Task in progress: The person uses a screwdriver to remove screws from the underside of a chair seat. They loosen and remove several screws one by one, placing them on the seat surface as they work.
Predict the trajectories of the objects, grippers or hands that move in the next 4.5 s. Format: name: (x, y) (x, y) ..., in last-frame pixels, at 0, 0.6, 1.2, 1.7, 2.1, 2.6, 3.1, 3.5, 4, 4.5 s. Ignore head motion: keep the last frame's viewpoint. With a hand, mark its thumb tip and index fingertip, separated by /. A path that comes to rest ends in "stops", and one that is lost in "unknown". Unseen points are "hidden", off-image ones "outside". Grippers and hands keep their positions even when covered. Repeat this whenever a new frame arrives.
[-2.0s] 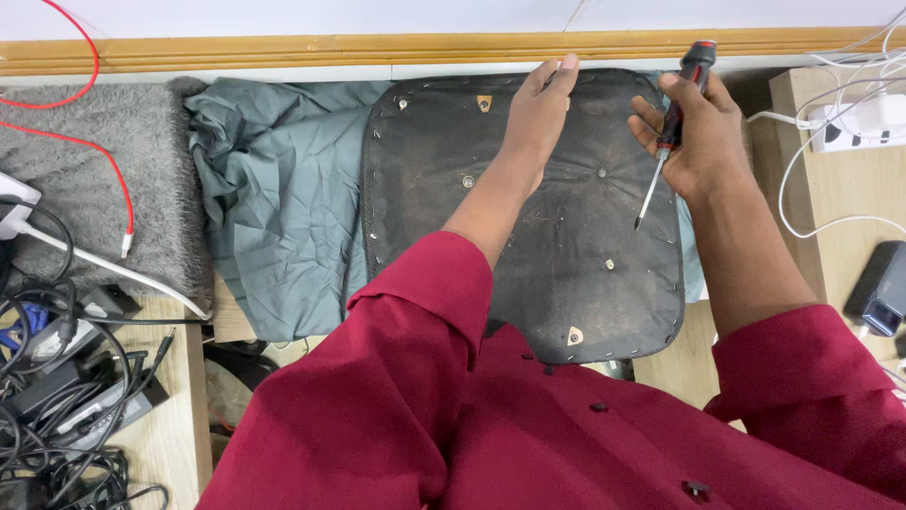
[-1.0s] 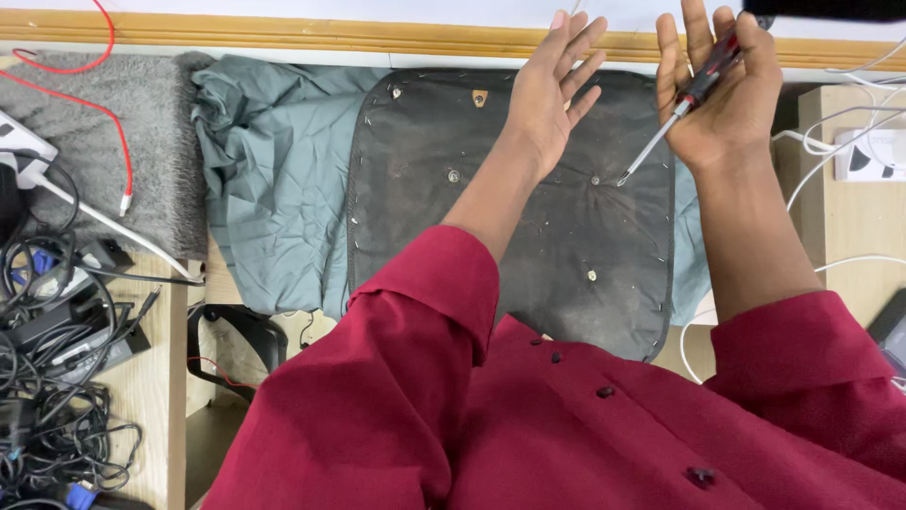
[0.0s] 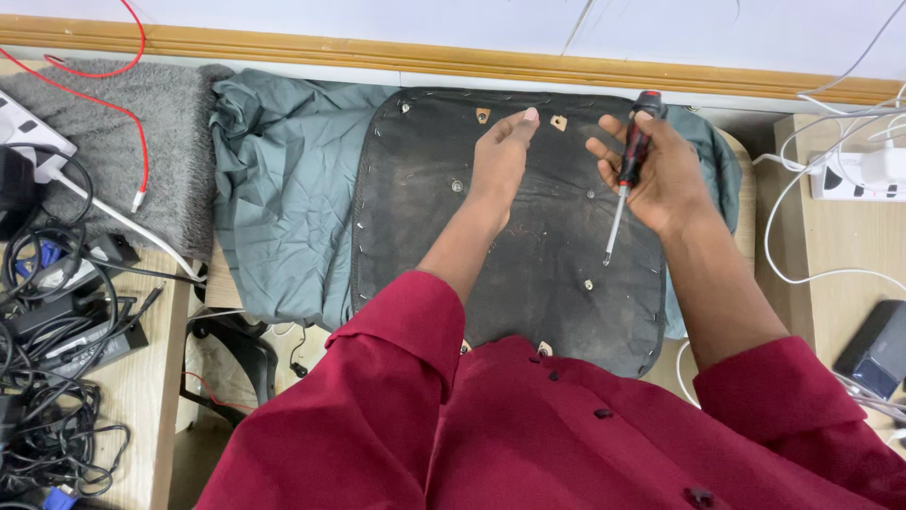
red and black screwdriver: (630, 169) (605, 220) (581, 287) (589, 291) (622, 279) (594, 284) (638, 290) (669, 285) (686, 257) (637, 289)
black chair seat: (512, 232) (512, 232) (512, 232) (512, 232) (512, 232) (512, 232) (512, 232) (512, 232) (523, 250) (474, 271)
left hand: (530, 117)/(533, 122) (544, 258)/(543, 261) (517, 293)/(509, 262) (513, 309)/(505, 278) (496, 300)/(484, 266) (487, 288)/(485, 257) (475, 276)/(466, 253) (479, 278)/(468, 255) (386, 258)/(360, 258) (339, 262)/(314, 270)
right hand: (647, 116)/(631, 117) (651, 190)/(651, 190) (594, 269)/(623, 248) (601, 286)/(645, 266) (602, 279)/(621, 260) (584, 287)/(598, 271) (660, 278)/(679, 268) (665, 265)/(690, 256) (654, 258)/(684, 254) (610, 263)/(631, 256)

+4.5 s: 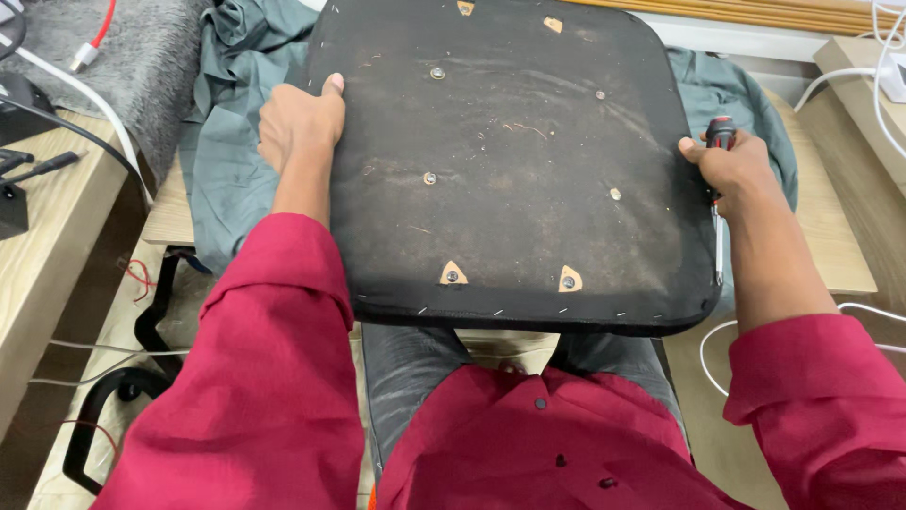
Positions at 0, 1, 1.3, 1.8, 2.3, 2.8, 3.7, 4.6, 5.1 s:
red and black screwdriver: (718, 184) (720, 73) (688, 81) (668, 85) (669, 80) (700, 62) (629, 19) stops
black chair seat: (507, 144) (479, 150) stops
small metal screw: (600, 96) (600, 96) (600, 96) (600, 96) (600, 96) (591, 96) (575, 97) stops
left hand: (337, 80)/(303, 107) (598, 171)/(580, 134) (594, 170)/(576, 137) (599, 158)/(584, 119) (594, 151)/(585, 120) (586, 135)/(577, 111) (580, 121)/(565, 94) stops
right hand: (679, 145)/(703, 146) (719, 65)/outside (689, 65)/(763, 3) (665, 83)/(734, 1) (666, 86)/outside (705, 70)/outside (626, 11)/outside outside outside

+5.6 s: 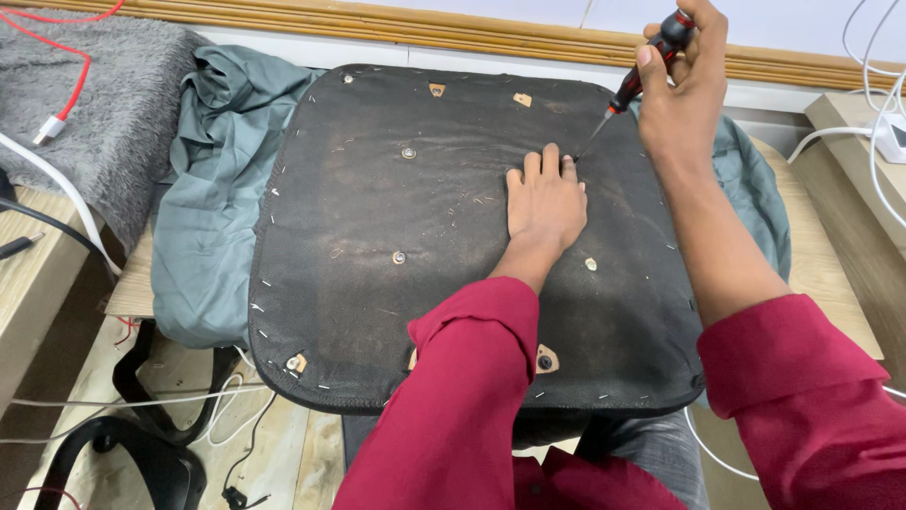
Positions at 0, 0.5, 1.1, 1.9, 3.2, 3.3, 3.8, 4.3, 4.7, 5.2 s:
red and black screwdriver: (628, 89) (630, 86) (629, 90) (628, 90) (632, 92) (633, 94) (622, 200) (616, 216) stops
right hand: (644, 57)/(682, 12) (653, 55)/(682, 4) (638, 66)/(675, 8) (643, 72)/(686, 4) (644, 86)/(700, 30) (653, 81)/(704, 28) (616, 151)/(634, 131) (590, 177)/(616, 156) stops

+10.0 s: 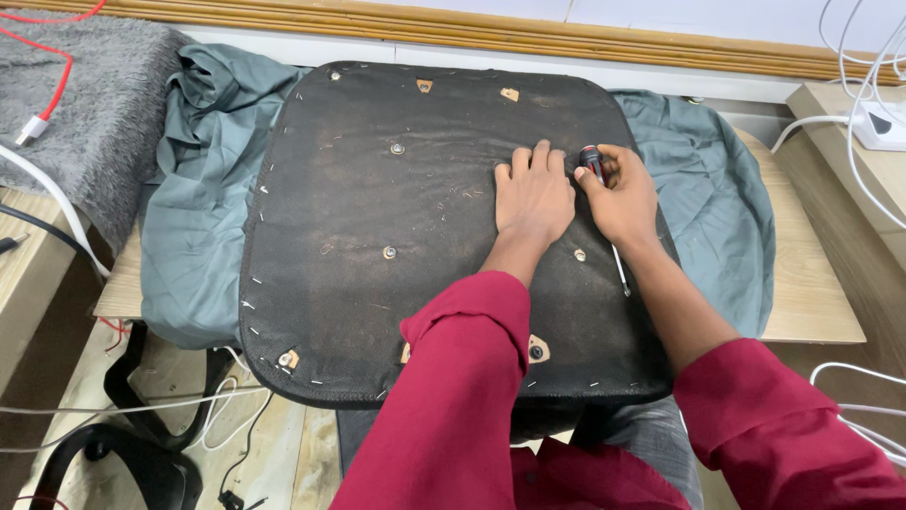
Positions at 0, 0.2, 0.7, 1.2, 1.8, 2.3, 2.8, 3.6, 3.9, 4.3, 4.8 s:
left hand: (567, 186)/(554, 154) (567, 187)/(554, 146) (563, 192)/(562, 161) (570, 196)/(568, 174) (571, 197)/(570, 172) (572, 194)/(573, 168) (571, 195)/(571, 174) stops

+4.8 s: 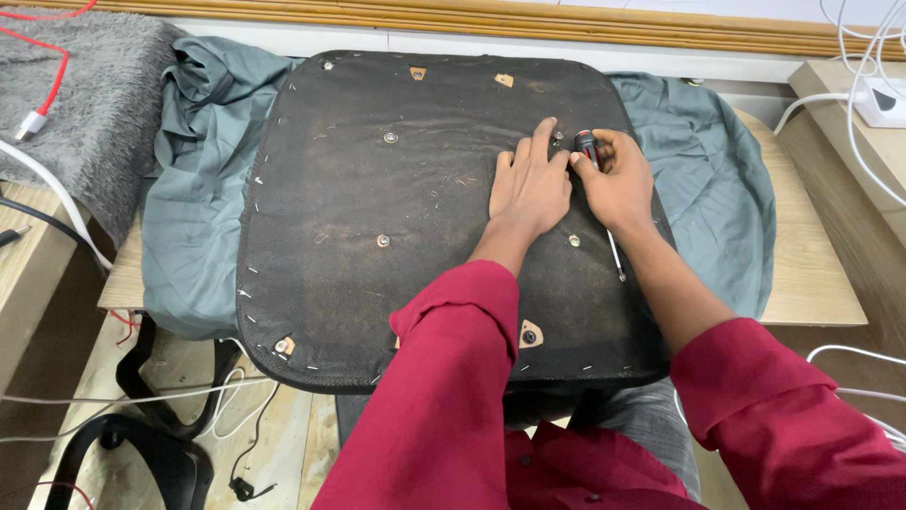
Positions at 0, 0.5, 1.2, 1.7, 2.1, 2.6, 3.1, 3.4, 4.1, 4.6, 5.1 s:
red and black screwdriver: (602, 197) (601, 199) (602, 197) (603, 199) (597, 196) (595, 188) (592, 171) (584, 155) (583, 174) (580, 199) (591, 203)
left hand: (564, 180)/(563, 160) (566, 180)/(565, 158) (567, 178)/(562, 148) (559, 144)/(560, 123) (562, 142)/(554, 138) (567, 145)/(557, 144) (564, 131)/(567, 126) (548, 131)/(562, 115) (560, 149)/(562, 144) (564, 175)/(562, 164) (565, 160)/(564, 163)
right hand: (576, 158)/(596, 137) (575, 158)/(595, 138) (576, 157)/(597, 137) (575, 158)/(596, 138) (572, 156)/(594, 136) (570, 146)/(590, 129) (589, 126)/(605, 101) (586, 114)/(593, 92) (578, 142)/(581, 130) (576, 163)/(577, 150) (580, 178)/(579, 148)

